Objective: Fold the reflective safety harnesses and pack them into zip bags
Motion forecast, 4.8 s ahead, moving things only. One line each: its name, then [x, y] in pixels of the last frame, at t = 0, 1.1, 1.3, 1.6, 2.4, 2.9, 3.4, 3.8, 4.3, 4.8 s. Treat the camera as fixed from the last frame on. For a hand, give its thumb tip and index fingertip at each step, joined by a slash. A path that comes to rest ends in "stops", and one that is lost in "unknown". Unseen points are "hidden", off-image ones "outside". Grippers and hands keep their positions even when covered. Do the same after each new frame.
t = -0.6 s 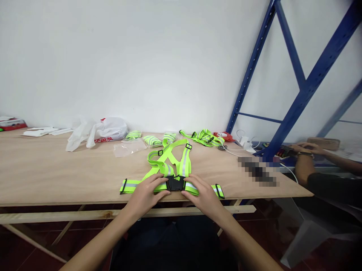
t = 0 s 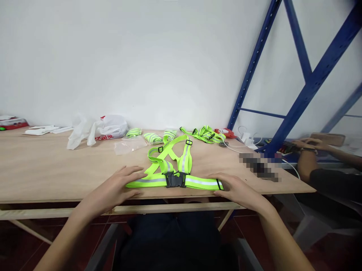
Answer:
left hand: [140, 189]/[148, 174] [136, 176]/[138, 165] [134, 164]/[136, 158] [134, 164]/[134, 160] [132, 185]/[139, 178] [134, 183]/[138, 178] [131, 182]/[136, 180] [130, 181]/[135, 174] [130, 181]/[133, 175] [131, 184]/[140, 177]
right hand: [214, 191]/[206, 178] [222, 169]/[216, 163] [222, 169]/[216, 162] [224, 167]/[218, 161] [220, 184]/[215, 179] [230, 173]/[225, 165] [223, 184]/[217, 177] [225, 182]/[220, 176] [224, 182]/[219, 176] [219, 186]/[213, 183]

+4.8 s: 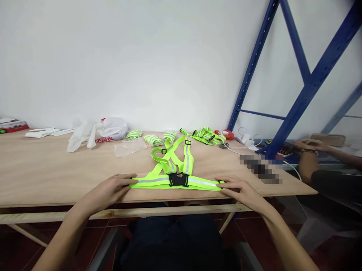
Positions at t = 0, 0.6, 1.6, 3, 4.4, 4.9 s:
neon green reflective safety harness: [178, 169] [182, 169] [183, 169] [187, 173] [180, 171] [184, 170]
left hand: [131, 186]/[141, 180] [188, 208]/[195, 183] [188, 209]/[195, 187] [192, 212]/[199, 190] [193, 207]/[197, 185] [193, 207]/[197, 185]
right hand: [220, 189]/[214, 186] [228, 186]/[222, 186] [186, 175]/[186, 164] [188, 147]/[189, 144] [160, 152]/[162, 152] [181, 140]/[174, 135]

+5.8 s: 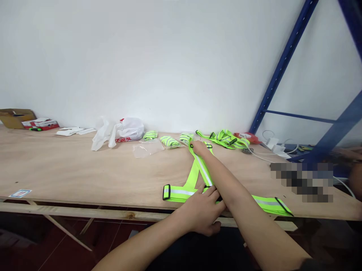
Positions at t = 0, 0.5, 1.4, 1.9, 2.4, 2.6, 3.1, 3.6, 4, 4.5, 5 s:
neon green reflective safety harness: [206, 179] [207, 172] [211, 173] [210, 173] [211, 174] [212, 176] [210, 175] [211, 175] [217, 174] [215, 172] [213, 172]
left hand: [222, 224]/[226, 202] [226, 220]/[225, 189] [172, 194]/[173, 179] [169, 190]/[171, 179] [168, 190]/[171, 182] [169, 193]/[173, 187] [169, 192]/[170, 179] [170, 182]/[169, 171] [215, 165]/[210, 154] [247, 190]/[239, 174] [243, 185]/[236, 173]
right hand: [189, 148]/[190, 145] [211, 151]/[205, 143] [249, 195]/[243, 182] [271, 197]/[262, 186] [272, 196]/[265, 185] [276, 203]/[265, 189] [224, 202]/[216, 186] [224, 196]/[214, 190] [225, 195]/[216, 193] [230, 202]/[220, 197] [242, 199]/[240, 199]

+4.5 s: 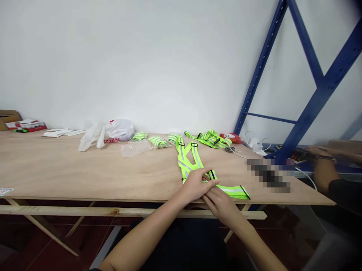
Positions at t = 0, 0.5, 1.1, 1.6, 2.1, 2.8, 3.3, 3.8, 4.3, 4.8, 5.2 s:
left hand: [218, 182]/[214, 169] [216, 178]/[213, 168] [222, 196]/[220, 177] [221, 193]/[219, 186] [228, 200]/[221, 183] [227, 198]/[223, 190] [223, 205]/[218, 187] [217, 212]/[210, 193] [206, 206]/[209, 212] [183, 183]/[185, 179] [181, 185]/[186, 183]
right hand: [204, 193]/[197, 190] [216, 190]/[215, 191] [229, 192]/[226, 193] [229, 191]/[226, 189] [242, 198]/[236, 186] [243, 195]/[237, 184] [239, 181]/[233, 170] [184, 179]/[180, 169] [178, 180]/[174, 172] [182, 173]/[176, 166] [184, 172]/[180, 166]

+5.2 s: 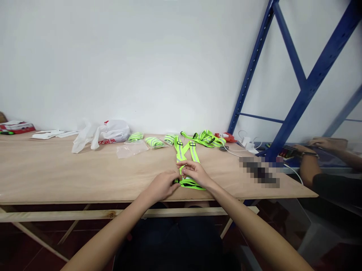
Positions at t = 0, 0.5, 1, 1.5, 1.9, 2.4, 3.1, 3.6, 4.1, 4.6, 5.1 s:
neon green reflective safety harness: [188, 166] [189, 168] [182, 173] [182, 174] [182, 174] [182, 174] [182, 174] [182, 173] [181, 165] stops
left hand: [178, 184]/[183, 182] [180, 188]/[182, 186] [182, 200]/[184, 186] [182, 202]/[183, 192] [183, 199]/[182, 195] [182, 199]/[182, 194] [181, 198]/[180, 190] [181, 194]/[178, 189] [182, 173]/[179, 175] [181, 168]/[176, 173] [180, 171]/[176, 173]
right hand: [181, 171]/[177, 166] [195, 187]/[188, 179] [186, 201]/[180, 187] [189, 200]/[184, 190] [190, 200]/[184, 191] [191, 199]/[185, 191] [191, 197]/[186, 191] [190, 195]/[186, 188] [189, 174]/[186, 175] [185, 170]/[186, 175] [186, 174]/[185, 170]

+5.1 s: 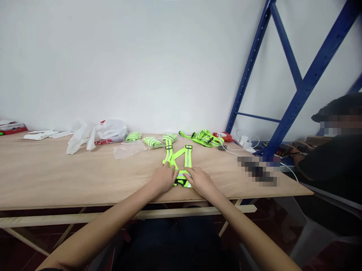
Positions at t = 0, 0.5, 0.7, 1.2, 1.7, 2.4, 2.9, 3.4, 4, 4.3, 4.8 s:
neon green reflective safety harness: [179, 167] [178, 174] [178, 177] [180, 177] [180, 176] [182, 176] [182, 175] [182, 169] [183, 169] [182, 173] [185, 184]
left hand: [178, 171]/[174, 173] [179, 180]/[174, 183] [180, 183]/[174, 186] [180, 183]/[175, 185] [179, 183]/[177, 185] [176, 181]/[179, 184] [178, 195]/[179, 183] [178, 170]/[174, 177] [178, 166]/[177, 167] [176, 171]/[176, 174] [185, 207]/[181, 188]
right hand: [184, 174]/[183, 170] [186, 182]/[181, 174] [187, 186]/[181, 176] [183, 194]/[181, 182] [185, 190]/[180, 173] [187, 200]/[183, 184] [188, 194]/[183, 185] [187, 172]/[185, 174] [186, 169]/[184, 169] [185, 183]/[182, 175] [190, 201]/[182, 186]

